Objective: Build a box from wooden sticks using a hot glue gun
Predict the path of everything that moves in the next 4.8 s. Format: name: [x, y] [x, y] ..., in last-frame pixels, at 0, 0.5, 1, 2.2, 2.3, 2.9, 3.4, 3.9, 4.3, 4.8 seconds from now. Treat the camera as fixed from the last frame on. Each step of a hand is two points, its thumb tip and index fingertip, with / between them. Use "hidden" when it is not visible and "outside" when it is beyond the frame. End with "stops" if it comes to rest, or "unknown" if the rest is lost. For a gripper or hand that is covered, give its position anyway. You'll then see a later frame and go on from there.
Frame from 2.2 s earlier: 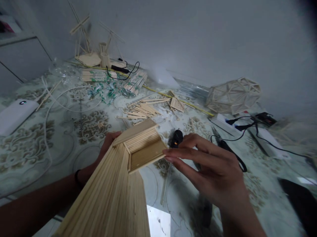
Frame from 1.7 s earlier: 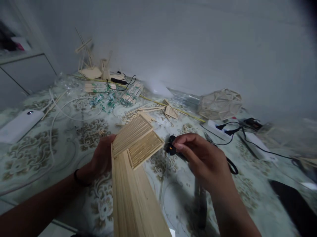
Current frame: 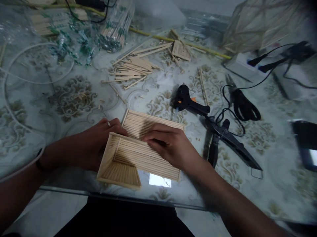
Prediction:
partly built wooden stick box: [141, 151] [143, 147] [144, 158] [145, 156] [146, 156] [147, 155] [146, 155] [148, 156] [145, 152] [142, 151]
left hand: [118, 164]/[127, 146] [116, 161]/[129, 141] [150, 161]/[153, 155] [144, 142]/[145, 148] [143, 143]/[144, 149] [145, 143]/[146, 148] [144, 144]/[146, 149] [143, 145]/[145, 150] [144, 142]/[146, 147] [144, 142]/[145, 147]
right hand: [145, 139]/[141, 144] [146, 139]/[143, 146] [155, 130]/[160, 141] [188, 120]/[184, 134] [197, 118]/[190, 136] [211, 107]/[211, 126] [148, 151]/[148, 153] [220, 121]/[208, 139] [146, 141]/[141, 147] [146, 141]/[141, 147]

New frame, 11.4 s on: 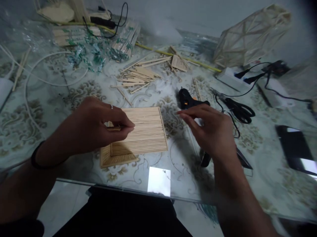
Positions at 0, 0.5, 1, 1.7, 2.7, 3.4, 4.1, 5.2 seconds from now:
black hot glue gun: [188, 100] [188, 100] [188, 100] [188, 100] [188, 100] [188, 100] [188, 100] [151, 128]
left hand: [131, 126]/[128, 132] [130, 126]/[127, 133] [131, 126]/[126, 132] [126, 128]/[129, 131] [129, 127]/[128, 130] [127, 126]/[128, 128] [127, 126]/[125, 131] [124, 122]/[123, 131]
right hand: [180, 115]/[177, 115] [134, 131]/[130, 136] [133, 132]/[135, 132] [166, 101]/[170, 116] [304, 98]/[284, 137] [206, 125]/[210, 120] [187, 102]/[191, 97] [152, 132]/[147, 127]

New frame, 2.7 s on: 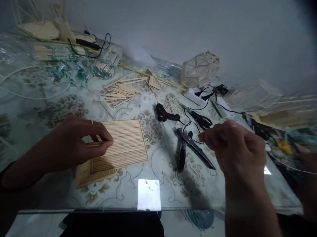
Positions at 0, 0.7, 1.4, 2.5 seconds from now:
black hot glue gun: [164, 115] [164, 115] [164, 114] [131, 141]
left hand: [110, 141]/[110, 145] [108, 140]/[109, 142] [108, 141]/[106, 145] [105, 137]/[104, 145]
right hand: [224, 118]/[222, 144] [174, 136]/[179, 132] [163, 115]/[166, 111] [133, 145]/[128, 140]

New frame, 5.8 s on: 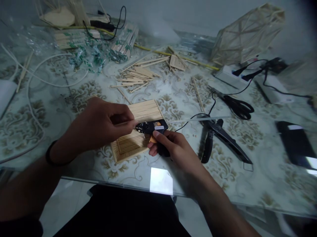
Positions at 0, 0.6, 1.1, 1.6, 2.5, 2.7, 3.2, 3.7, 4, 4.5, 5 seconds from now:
black hot glue gun: [154, 128] [155, 130] [155, 130] [156, 131] [158, 127] [160, 126] [159, 126] [154, 127] [153, 128] [155, 128] [151, 128]
right hand: [150, 129]/[151, 143] [151, 132]/[150, 144] [152, 133]/[150, 145] [152, 135]/[148, 145] [157, 131]/[151, 143] [158, 130]/[151, 142] [157, 131]/[152, 142] [149, 131]/[151, 142] [149, 131]/[153, 143] [152, 131]/[149, 143] [146, 132]/[149, 142]

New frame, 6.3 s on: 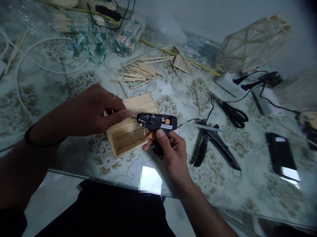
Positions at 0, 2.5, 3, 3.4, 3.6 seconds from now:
partly built wooden stick box: [132, 125] [177, 110] [165, 118] [153, 117] [148, 106]
black hot glue gun: [158, 123] hidden [252, 120] stops
left hand: [129, 113]/[121, 122] [113, 138]/[154, 123] unknown
right hand: [157, 128]/[146, 139] [214, 131]/[170, 138] [218, 122]/[170, 131] [198, 112]/[167, 119] [209, 101]/[195, 107]

